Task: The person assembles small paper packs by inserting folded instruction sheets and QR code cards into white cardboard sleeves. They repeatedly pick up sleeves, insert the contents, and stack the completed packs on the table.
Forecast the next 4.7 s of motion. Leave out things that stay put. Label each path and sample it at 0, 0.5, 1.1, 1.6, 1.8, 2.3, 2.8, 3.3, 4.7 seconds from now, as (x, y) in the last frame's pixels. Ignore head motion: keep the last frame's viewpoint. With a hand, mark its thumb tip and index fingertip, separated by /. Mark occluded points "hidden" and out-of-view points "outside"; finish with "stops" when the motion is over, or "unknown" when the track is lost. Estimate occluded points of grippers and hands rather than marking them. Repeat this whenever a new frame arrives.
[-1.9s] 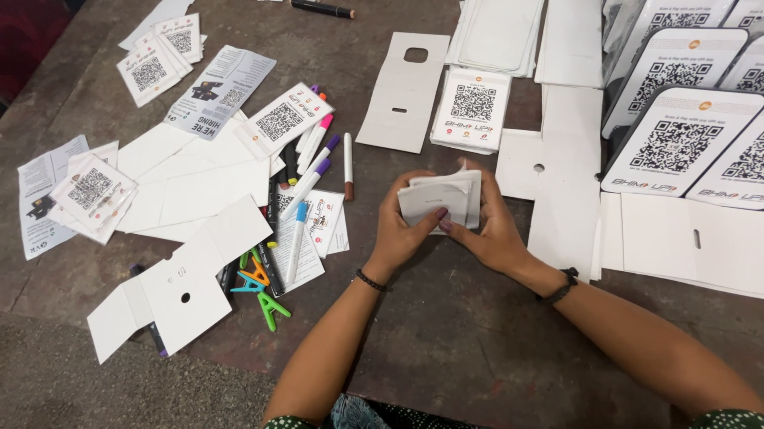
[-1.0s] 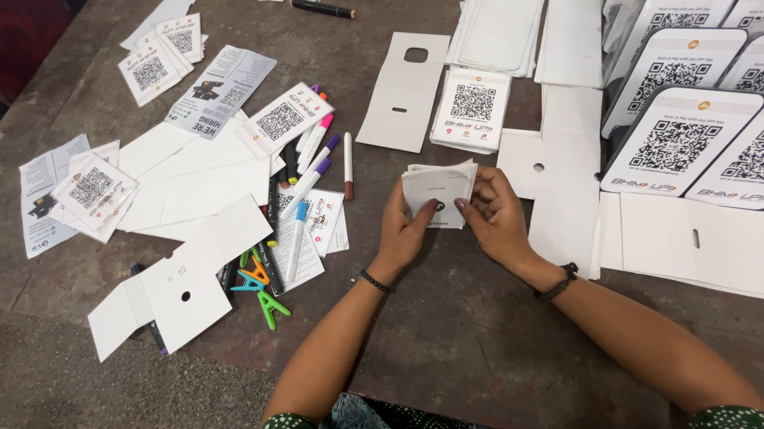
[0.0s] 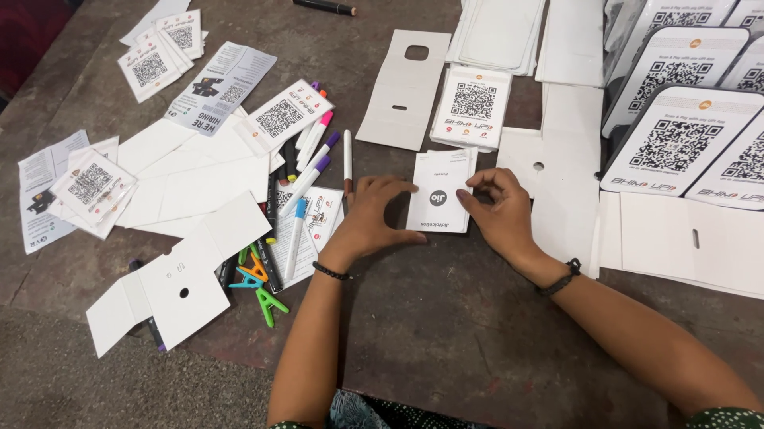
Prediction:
QR code card in plastic wrap: (320, 214) (320, 214) (320, 214) (320, 214) (320, 214) (317, 214) (315, 218) (316, 222) (417, 212)
left hand: (420, 242)/(413, 192) (418, 242)/(415, 190) (421, 238)/(416, 180) (419, 221)/(420, 194) (421, 220)/(421, 193) (313, 228)/(312, 205) (302, 229)/(304, 209) (296, 219)/(299, 201) (379, 196)/(380, 186)
right hand: (459, 194)/(469, 183) (444, 223)/(451, 190) (443, 232)/(459, 190) (448, 223)/(462, 196) (449, 222)/(463, 196) (398, 253)/(394, 224) (323, 252)/(316, 209) (328, 251)/(320, 200) (457, 196)/(462, 180)

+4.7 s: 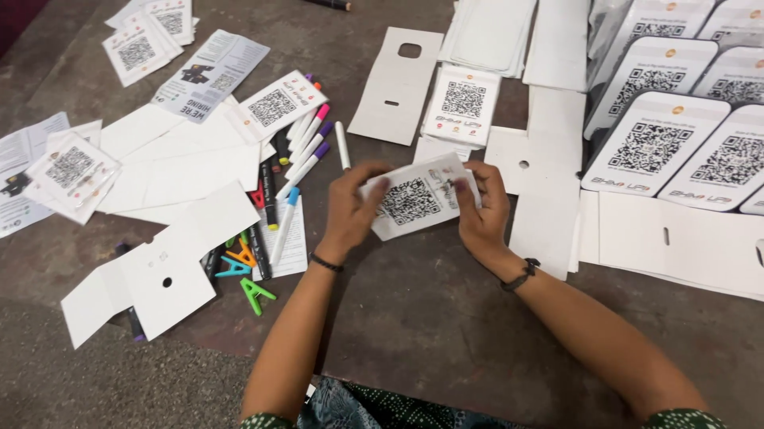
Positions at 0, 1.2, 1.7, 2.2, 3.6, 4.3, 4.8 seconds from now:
QR code card in plastic wrap: (418, 198) (443, 174) (456, 169) (460, 167) (460, 107) stops
folded Jio instruction leaflet: hidden (397, 197) (404, 161) (347, 159) (335, 171) (353, 139) (394, 180)
left hand: (381, 180)/(383, 171) (400, 205)/(405, 179) (406, 198)/(403, 185) (355, 178)/(319, 147) (423, 141)/(413, 120) (348, 180)/(347, 156) (383, 179)/(358, 149)
right hand: (458, 183)/(463, 168) (461, 180)/(465, 173) (471, 175)/(472, 165) (476, 174)/(478, 163) (479, 119)/(496, 104) (415, 205)/(413, 170) (431, 188)/(420, 176)

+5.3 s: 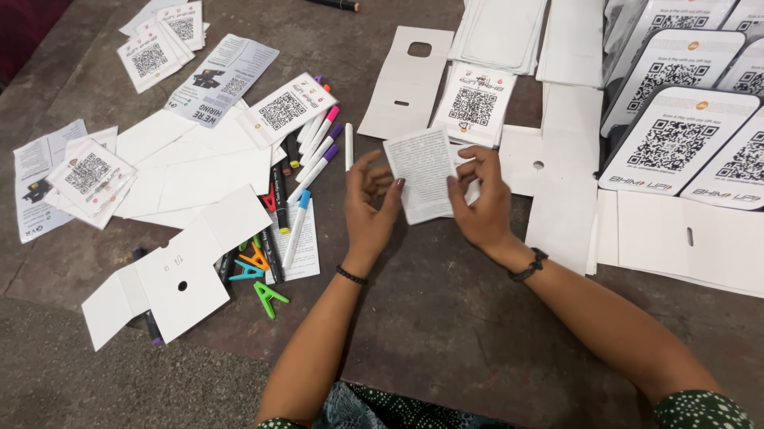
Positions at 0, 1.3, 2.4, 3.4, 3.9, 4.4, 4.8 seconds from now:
folded Jio instruction leaflet: (424, 175) (450, 184) (437, 178) stops
folded printed instruction sheet: (300, 245) (300, 245) (304, 260) (363, 161) (348, 157) (362, 170) (348, 161)
white marker with blue cap: (296, 229) (296, 229) (303, 200) (309, 193) stops
left hand: (401, 185)/(380, 154) (438, 225)/(430, 182) (308, 205)/(301, 207) (340, 176)/(344, 159) (338, 172)/(330, 155) (363, 178)/(352, 160) (359, 172)/(328, 147)
right hand: (450, 177)/(462, 155) (477, 177)/(479, 161) (318, 270)/(311, 244) (404, 149)/(398, 150) (385, 165)/(395, 144) (377, 179)/(382, 155) (376, 174)/(389, 145)

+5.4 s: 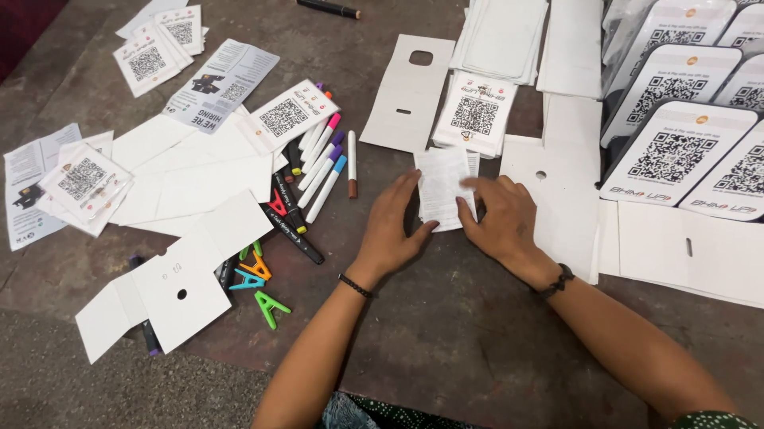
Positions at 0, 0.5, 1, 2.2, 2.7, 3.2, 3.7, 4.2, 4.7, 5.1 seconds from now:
QR code card in plastic wrap: (289, 116) (289, 116) (289, 116) (308, 133) (397, 131) (458, 150) (458, 145) (455, 135) (461, 103) (472, 109)
left hand: (434, 227)/(417, 173) (432, 224)/(424, 186) (429, 223)/(425, 193) (313, 157)/(311, 150) (369, 156)/(373, 132) (452, 193)/(445, 169) (430, 182)/(408, 148) (442, 190)/(404, 147) (442, 169)/(415, 121) (458, 173)/(445, 125)
right hand: (460, 199)/(463, 184) (456, 202)/(470, 194) (456, 202)/(470, 184) (368, 205)/(361, 181) (427, 142)/(455, 91) (516, 145)/(519, 122) (521, 133)/(533, 115) (477, 166)/(485, 147) (462, 170)/(478, 146) (477, 166)/(503, 126)

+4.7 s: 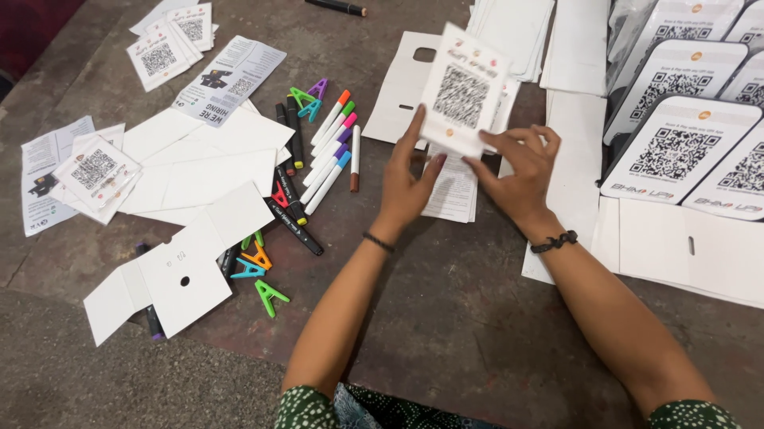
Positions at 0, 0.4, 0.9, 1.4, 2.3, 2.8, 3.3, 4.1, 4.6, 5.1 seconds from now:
QR code card in plastic wrap: (464, 92) (476, 100) (482, 104) (481, 106) stops
T-shaped white cardboard sleeve: (180, 265) (180, 265) (180, 265) (180, 265) (180, 265) (180, 265) (192, 238) (248, 208) (446, 169) (495, 204)
left hand: (444, 159)/(419, 110) (461, 165)/(449, 116) (458, 162)/(442, 121) (455, 160)/(440, 122) (454, 159)/(441, 130) (404, 185)/(401, 164) (297, 200)/(275, 176) (356, 224)/(355, 216) (418, 229)/(375, 184) (454, 248)/(461, 234)
right hand: (464, 162)/(481, 137) (479, 159)/(507, 118) (479, 162)/(508, 122) (482, 162)/(499, 140) (468, 162)/(486, 127) (450, 174)/(459, 145) (299, 181)/(279, 150) (325, 186)/(317, 182) (486, 235)/(487, 216) (513, 238)/(492, 236)

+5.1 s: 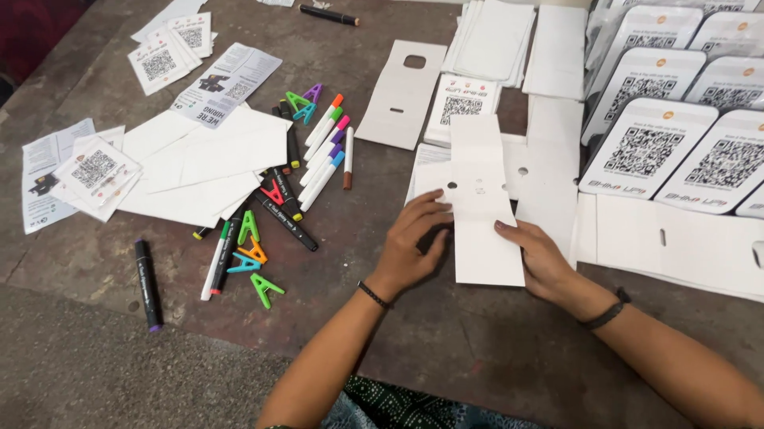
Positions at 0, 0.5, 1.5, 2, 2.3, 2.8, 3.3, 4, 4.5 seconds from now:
T-shaped white cardboard sleeve: (480, 191) (543, 153) stops
left hand: (443, 232)/(449, 218) (460, 205)/(471, 163) (473, 208)/(489, 183) (480, 208)/(487, 187) (482, 209)/(497, 180) (482, 211)/(493, 185) (485, 217)/(492, 207) (482, 218)/(497, 192) (487, 218)/(493, 180)
right hand: (499, 224)/(479, 224) (544, 205)/(549, 171) (552, 205)/(557, 190) (530, 227)/(543, 192) (528, 237)/(537, 190) (521, 248)/(528, 204) (518, 253)/(522, 200) (521, 250)/(523, 201) (522, 248)/(524, 200)

